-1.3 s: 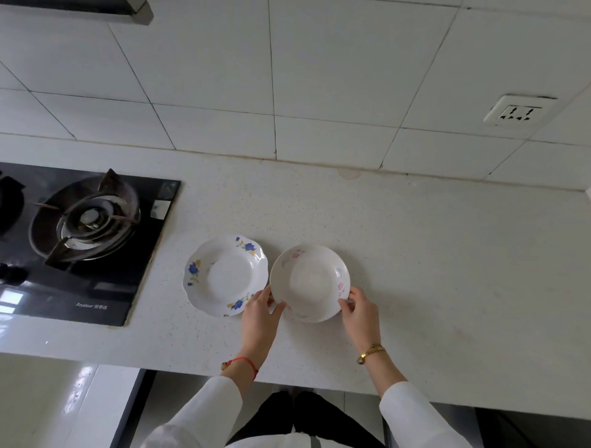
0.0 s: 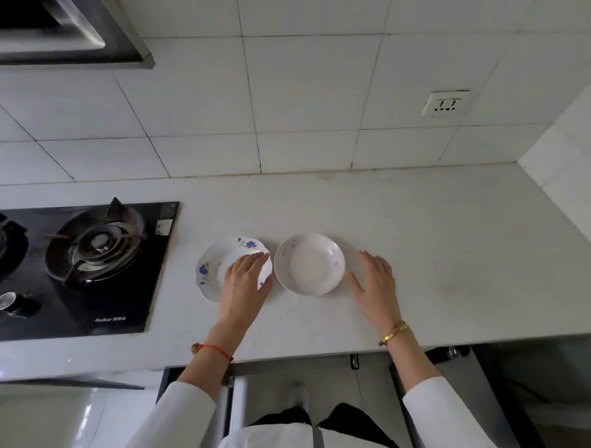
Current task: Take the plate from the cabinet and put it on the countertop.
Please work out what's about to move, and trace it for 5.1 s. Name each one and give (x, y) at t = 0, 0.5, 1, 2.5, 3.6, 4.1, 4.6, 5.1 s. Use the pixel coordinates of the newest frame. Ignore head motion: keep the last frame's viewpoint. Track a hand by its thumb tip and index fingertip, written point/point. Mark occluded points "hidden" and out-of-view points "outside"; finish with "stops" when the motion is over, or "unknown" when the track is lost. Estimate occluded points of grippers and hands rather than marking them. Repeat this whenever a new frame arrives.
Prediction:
white plate with red and orange pattern: hidden hidden (353, 331) (353, 331) (347, 313) (346, 335) (348, 360) (345, 355)
left hand: (271, 278)/(265, 259) (301, 318)/(295, 298) (351, 447)/(343, 417) (321, 357)/(320, 345) (327, 318)/(322, 314) (323, 341)/(324, 335) (325, 367)/(324, 357) (323, 365)/(316, 350)
right hand: (349, 272)/(360, 253) (390, 317)/(398, 290) (465, 432)/(465, 391) (368, 355)/(371, 342) (364, 319)/(365, 310) (364, 339)/(363, 328) (367, 361)/(371, 346) (365, 359)/(370, 342)

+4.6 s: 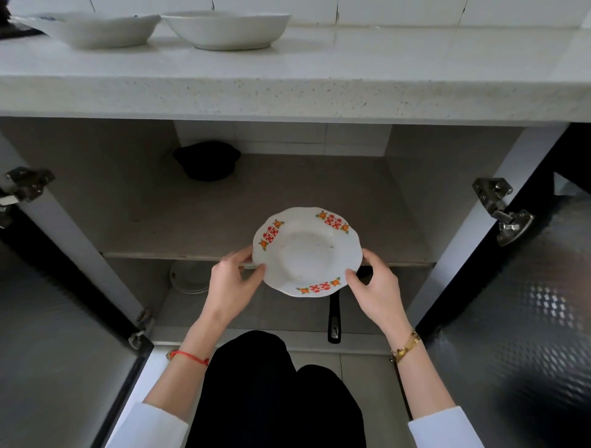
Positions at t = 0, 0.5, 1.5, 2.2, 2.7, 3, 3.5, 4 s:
white plate with red and orange pattern: (307, 251) (300, 237) outside outside outside outside outside outside
left hand: (263, 266)/(266, 250) (260, 258)/(252, 235) (68, 164)/(94, 123) outside outside outside outside/(316, 7) (335, 4)/(312, 13)
right hand: (346, 270)/(355, 246) (341, 263)/(353, 239) outside/(566, 114) outside outside outside (443, 4)/(445, 7) (441, 10)/(443, 13)

